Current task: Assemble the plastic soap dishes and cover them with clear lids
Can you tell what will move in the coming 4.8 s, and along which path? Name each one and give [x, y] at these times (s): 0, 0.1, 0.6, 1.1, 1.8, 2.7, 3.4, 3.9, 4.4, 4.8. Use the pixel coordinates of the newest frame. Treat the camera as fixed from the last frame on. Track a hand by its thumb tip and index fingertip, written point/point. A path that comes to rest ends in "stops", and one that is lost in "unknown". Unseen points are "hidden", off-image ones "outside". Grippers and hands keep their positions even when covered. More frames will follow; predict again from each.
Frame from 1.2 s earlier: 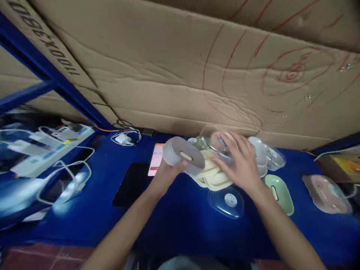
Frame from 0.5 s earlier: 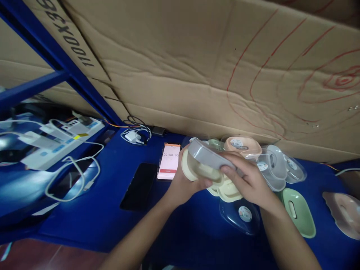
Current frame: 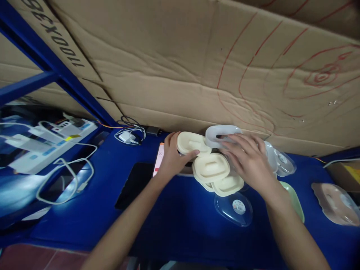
grey slotted soap dish: [223, 136] [224, 135] [205, 136] [184, 141] [156, 143] stops
cream soap dish base: [193, 143] [194, 141] [191, 150] [172, 153] [152, 155] stops
green slotted soap dish: [294, 201] [294, 201] [284, 201] [287, 203] [282, 199] [286, 204] [210, 147] [200, 150] [185, 173] [185, 173]
cream soap dish base: hidden hidden hidden [272, 203] [269, 201] [271, 198] [186, 145] [185, 146] [185, 147] hidden
phone with lit screen: [160, 160] [160, 160] [160, 160] [160, 160] [169, 171] [163, 200] stops
peach slotted soap dish: [336, 203] [336, 203] [336, 203] [336, 203] [336, 203] [336, 203] [336, 203] [308, 193] [283, 183] [199, 159]
clear lid with sticker: [339, 202] [339, 202] [339, 202] [339, 202] [339, 202] [339, 202] [339, 202] [312, 192] [287, 183] [201, 156]
left hand: [196, 151]/[182, 133] [194, 147]/[182, 132] [190, 142]/[190, 138] [171, 157]/[167, 143] [170, 182]/[160, 162] [184, 169]/[179, 152] [185, 158]/[181, 145] [182, 159]/[180, 151] [189, 171]/[190, 155] [190, 177]/[183, 141]
right hand: [231, 152]/[223, 143] [243, 160]/[235, 150] [281, 208]/[285, 197] [281, 212]/[280, 203] [279, 207]/[281, 200] [280, 213]/[285, 209] [205, 167]/[208, 149] unknown

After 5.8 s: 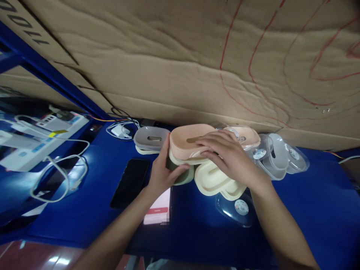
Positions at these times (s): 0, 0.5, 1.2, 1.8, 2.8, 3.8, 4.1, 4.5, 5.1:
green slotted soap dish: [183, 174] [183, 174] [176, 147] [175, 151] stops
peach slotted soap dish: [193, 141] [218, 128] stops
cream soap dish base: [188, 159] [188, 143] [194, 152] stops
cream soap dish base: [213, 176] [213, 175] [237, 233] [203, 252] [207, 247] hidden hidden [203, 227] [204, 228]
grey slotted soap dish: [277, 153] [277, 153] [277, 153] [277, 153] [276, 153] [279, 157] [279, 160] [277, 160] [280, 173]
left hand: [189, 165]/[169, 134] [186, 159]/[167, 130] [176, 141]/[174, 132] [156, 139]/[165, 137] [202, 252]/[209, 246] unknown
right hand: [202, 153]/[192, 144] [197, 188]/[190, 172] [236, 253]/[228, 244] [207, 266]/[201, 248] [276, 180]/[278, 166] [269, 175]/[274, 164] [272, 176]/[274, 166] [270, 175]/[273, 167] [275, 191]/[281, 181]

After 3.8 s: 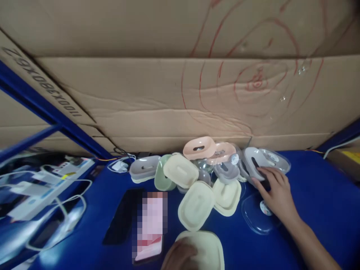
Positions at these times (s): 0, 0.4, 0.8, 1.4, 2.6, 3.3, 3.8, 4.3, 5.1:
cream soap dish base: hidden hidden [194, 247] [198, 252] [208, 255] [208, 260] [210, 265] hidden hidden
grey slotted soap dish: [259, 163] [259, 165] [257, 166] [258, 176] [205, 257] [206, 266] outside outside outside
clear lid with sticker: [260, 213] [260, 213] [260, 213] [260, 213] [260, 213] [260, 213] [257, 235] [210, 260] [212, 269]
right hand: [254, 181]/[256, 170] [257, 181]/[257, 172] [253, 180]/[256, 173] [259, 194]/[259, 183] outside outside/[223, 251] [265, 262]/[268, 231] outside/[211, 260] outside/[220, 269]

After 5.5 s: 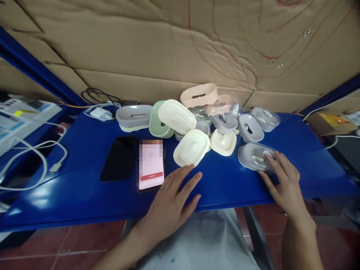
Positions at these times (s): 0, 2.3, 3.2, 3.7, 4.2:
cream soap dish base: [191, 149] [196, 170] [200, 176] stops
cream soap dish base: [223, 142] [224, 141] [232, 147] stops
grey slotted soap dish: [257, 157] [266, 146] stops
clear lid with sticker: [259, 156] [268, 144] stops
left hand: [194, 192]/[201, 174] [196, 202]/[198, 183] [191, 189]/[198, 188] [193, 193]/[197, 188] [193, 194]/[197, 190]
right hand: [262, 172]/[266, 155] [220, 164]/[217, 150] [242, 157]/[225, 147] [207, 122]/[202, 112] [202, 103]/[200, 99]

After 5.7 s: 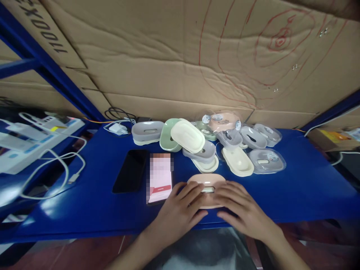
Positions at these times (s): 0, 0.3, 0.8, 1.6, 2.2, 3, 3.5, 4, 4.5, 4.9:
peach slotted soap dish: [208, 190] [209, 191] [210, 192] [215, 196] [230, 205] [301, 161] stops
clear lid with sticker: [211, 124] [213, 124] [228, 144] [215, 196] [230, 205] [302, 160] stops
cream soap dish base: [238, 160] [238, 160] [238, 160] [238, 160] [238, 160] [238, 160] [238, 160] [236, 160] [242, 166] [206, 191]
grey slotted soap dish: [267, 161] [267, 161] [267, 161] [267, 161] [267, 161] [265, 162] [283, 174] [286, 170] stops
clear lid with sticker: [268, 160] [268, 160] [268, 160] [268, 160] [268, 160] [267, 161] [285, 172] [288, 169] stops
left hand: [207, 211]/[208, 197] [204, 208]/[209, 199] [200, 208]/[206, 190] [206, 212]/[206, 196] [206, 220]/[211, 197] [205, 216]/[210, 206] [206, 215]/[211, 206] [204, 213]/[209, 204] [204, 212]/[212, 199] [204, 211]/[210, 203]
right hand: [220, 214]/[213, 199] [212, 145]/[212, 128] [229, 159]/[228, 143] [223, 219]/[214, 202] [235, 223]/[230, 206] [263, 177]/[264, 160] [295, 194]/[289, 184] [225, 169]/[221, 153] [246, 185]/[240, 179] [219, 210]/[211, 204]

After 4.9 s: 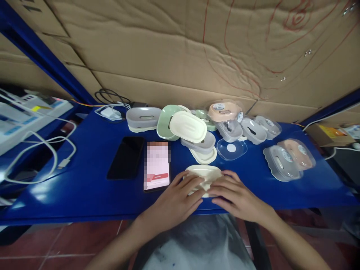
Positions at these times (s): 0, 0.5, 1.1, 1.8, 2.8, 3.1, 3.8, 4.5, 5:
green slotted soap dish: [168, 123] [168, 123] [168, 123] [168, 123] [173, 120] [172, 118] [167, 119] [211, 174] [211, 175]
cream soap dish base: [204, 180] [205, 183] [204, 192] [205, 184] [230, 184] [257, 168] stops
cream soap dish base: [204, 155] [204, 155] [204, 155] [204, 155] [204, 155] [204, 155] [211, 178] [214, 189] [215, 177]
grey slotted soap dish: [200, 142] [199, 142] [216, 176] [206, 184] [230, 185] [257, 169] stops
left hand: [200, 199]/[207, 192] [200, 200]/[205, 197] [198, 197]/[209, 189] [203, 206]/[200, 198] [170, 133]/[169, 130] [165, 127]/[165, 123] [154, 127]/[155, 123] [202, 191]/[209, 184] [192, 178]/[201, 171]
right hand: [216, 198]/[208, 193] [203, 146]/[199, 142] [229, 193]/[224, 187] [217, 204]/[211, 199] [237, 203]/[234, 193] [266, 187]/[260, 175] [219, 194]/[211, 181] [221, 191]/[216, 174] [224, 189]/[219, 173]

